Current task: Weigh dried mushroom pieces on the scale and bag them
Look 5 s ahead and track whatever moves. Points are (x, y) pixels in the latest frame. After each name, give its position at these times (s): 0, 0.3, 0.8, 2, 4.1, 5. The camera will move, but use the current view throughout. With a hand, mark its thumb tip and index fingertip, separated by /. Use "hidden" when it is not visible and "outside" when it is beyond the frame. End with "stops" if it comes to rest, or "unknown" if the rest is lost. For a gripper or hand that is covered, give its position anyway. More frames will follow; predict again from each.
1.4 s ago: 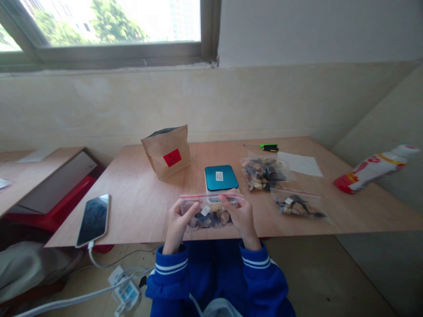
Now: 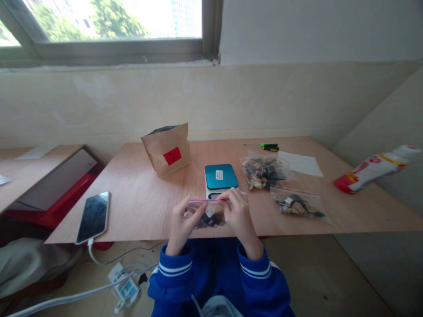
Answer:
small clear zip bag with red seal: (208, 213) (207, 213) (208, 216) (203, 211) hidden (291, 194)
left hand: (207, 204)/(206, 205) (205, 204)/(205, 204) (203, 204)/(205, 206) (183, 196)/(192, 206) (168, 191)/(181, 195) (164, 194)/(176, 198)

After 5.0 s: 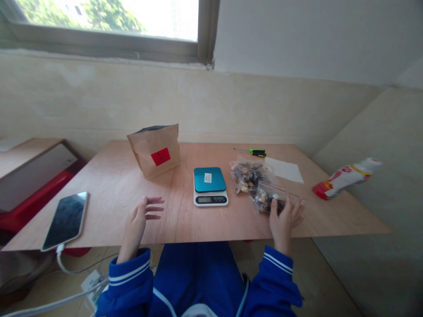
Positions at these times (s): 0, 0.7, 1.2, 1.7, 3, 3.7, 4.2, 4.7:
small clear zip bag with red seal: (274, 199) (272, 201) (273, 201) (271, 201) (187, 208) (199, 209) (215, 206) (208, 208)
left hand: (148, 196)/(161, 201) (155, 194)/(166, 200) (155, 194)/(167, 200) (155, 195)/(165, 200) (197, 209)/(191, 221) (204, 217)/(196, 229) (177, 200)/(189, 214) (193, 200)/(198, 197)
right hand: (275, 200)/(284, 194) (267, 203)/(273, 195) (268, 204)/(273, 196) (269, 203)/(272, 197) (203, 208)/(196, 205) (207, 201)/(207, 205) (231, 192)/(229, 197) (225, 194)/(232, 190)

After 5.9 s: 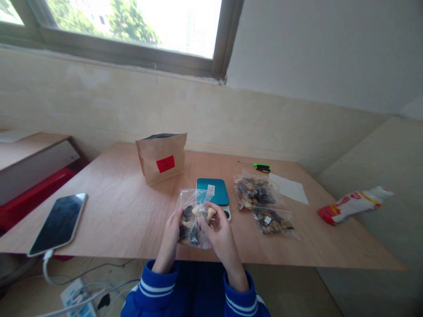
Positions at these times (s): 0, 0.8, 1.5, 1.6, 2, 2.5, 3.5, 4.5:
small clear zip bag with red seal: (194, 219) (164, 211) (163, 210) (163, 210) (162, 210) (162, 210) (160, 205) hidden
brown paper pouch with red label: (163, 158) (163, 158) (163, 158) (163, 158) (163, 158) (162, 161) (170, 171) (170, 171)
handful of pale dried mushroom pieces: (210, 213) (179, 124) (166, 132) (165, 133) (164, 136) (170, 138) hidden hidden
left hand: (185, 207)/(189, 207) (156, 208)/(161, 205) (155, 206)/(160, 205) (155, 206)/(159, 206) (155, 205)/(160, 204) (154, 207)/(158, 205) (141, 207)/(146, 202) unknown
right hand: (200, 218)/(206, 203) (172, 130)/(177, 121) (161, 138)/(160, 133) (161, 139)/(159, 135) (165, 141)/(157, 131) (168, 141)/(162, 137) (183, 154)/(183, 135) (158, 225)/(147, 208)

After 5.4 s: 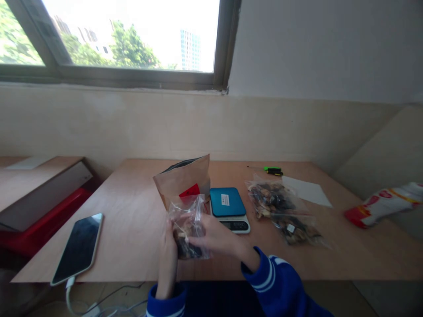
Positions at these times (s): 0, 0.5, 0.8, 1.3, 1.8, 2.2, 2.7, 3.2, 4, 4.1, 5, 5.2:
small clear zip bag with red seal: (188, 229) (186, 232) (183, 231) (185, 232) (190, 221) (195, 222) (197, 227) (195, 222) (192, 214) stops
pinch of tan dried mushroom pieces: (187, 236) (201, 156) (186, 160) hidden hidden hidden hidden hidden hidden hidden hidden hidden
pinch of dark dried mushroom pieces: hidden hidden hidden hidden hidden hidden (197, 235) (209, 223) (212, 165) (206, 158) hidden hidden
left hand: (172, 220)/(182, 218) (168, 222)/(180, 218) (163, 223)/(178, 217) (167, 222)/(180, 217) (169, 222)/(180, 210) (177, 221)/(186, 205) (177, 223)/(185, 213) unknown
right hand: (187, 242)/(181, 225) (201, 161)/(195, 157) (184, 164)/(180, 163) (187, 170)/(183, 174) (209, 210)/(204, 218) (199, 236)/(190, 228) (192, 254)/(182, 237) (198, 235)/(192, 230) (211, 163)/(205, 157) (203, 156)/(198, 150) (193, 167)/(181, 167) (192, 172)/(181, 173)

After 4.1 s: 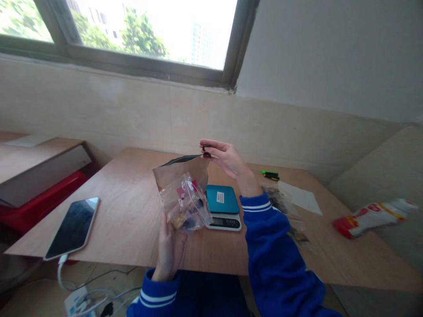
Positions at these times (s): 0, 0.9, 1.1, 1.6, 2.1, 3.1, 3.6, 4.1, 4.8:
small clear zip bag with red seal: (186, 206) (185, 206) (185, 206) (184, 207) (181, 207) (181, 207) (180, 207) (180, 203) (196, 208)
left hand: (167, 209)/(184, 200) (166, 210)/(181, 200) (165, 211)/(181, 200) (165, 210)/(180, 201) (160, 211)/(175, 201) (165, 210)/(176, 197) (164, 211)/(174, 199) (164, 208)/(176, 194) (180, 199)/(188, 201)
right hand: (204, 150)/(199, 144) (193, 160)/(181, 159) (191, 165)/(180, 165) (193, 154)/(186, 150) (203, 177)/(193, 182) (202, 174)/(201, 161) (192, 164)/(184, 152) (201, 210)/(199, 213) (187, 225)/(183, 209)

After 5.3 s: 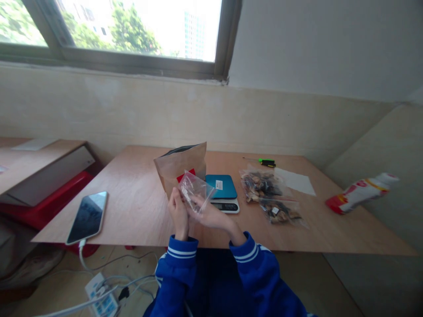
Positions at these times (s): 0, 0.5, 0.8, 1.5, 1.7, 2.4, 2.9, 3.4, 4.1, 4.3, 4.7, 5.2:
small clear zip bag with red seal: (195, 194) (191, 194) (192, 193) (192, 200) (191, 200) (189, 195) (191, 195) (185, 214) (149, 201) (133, 208) (139, 196) (146, 200)
pinch of golden dried mushroom pieces: (194, 202) (204, 196) (204, 182) (179, 151) (179, 151) hidden hidden hidden hidden hidden hidden hidden
left hand: (176, 188)/(186, 193) (176, 190)/(187, 184) (177, 193)/(189, 183) (176, 194)/(191, 187) (175, 194)/(191, 187) (174, 193)/(187, 183) (174, 195)/(186, 188) (169, 196)/(177, 204) (128, 202)/(132, 206) (118, 204)/(114, 209) (128, 199)/(128, 206) (136, 194)/(131, 195)
right hand: (184, 211)/(178, 198) (193, 202)/(188, 198) (206, 182)/(203, 177) (182, 150)/(175, 149) (183, 149)/(175, 148) (200, 155)/(192, 157) (191, 205)/(184, 204) (193, 217)/(182, 222) (160, 223)/(168, 200) (167, 219)/(175, 202) (160, 209)/(160, 217) (192, 210)/(190, 217)

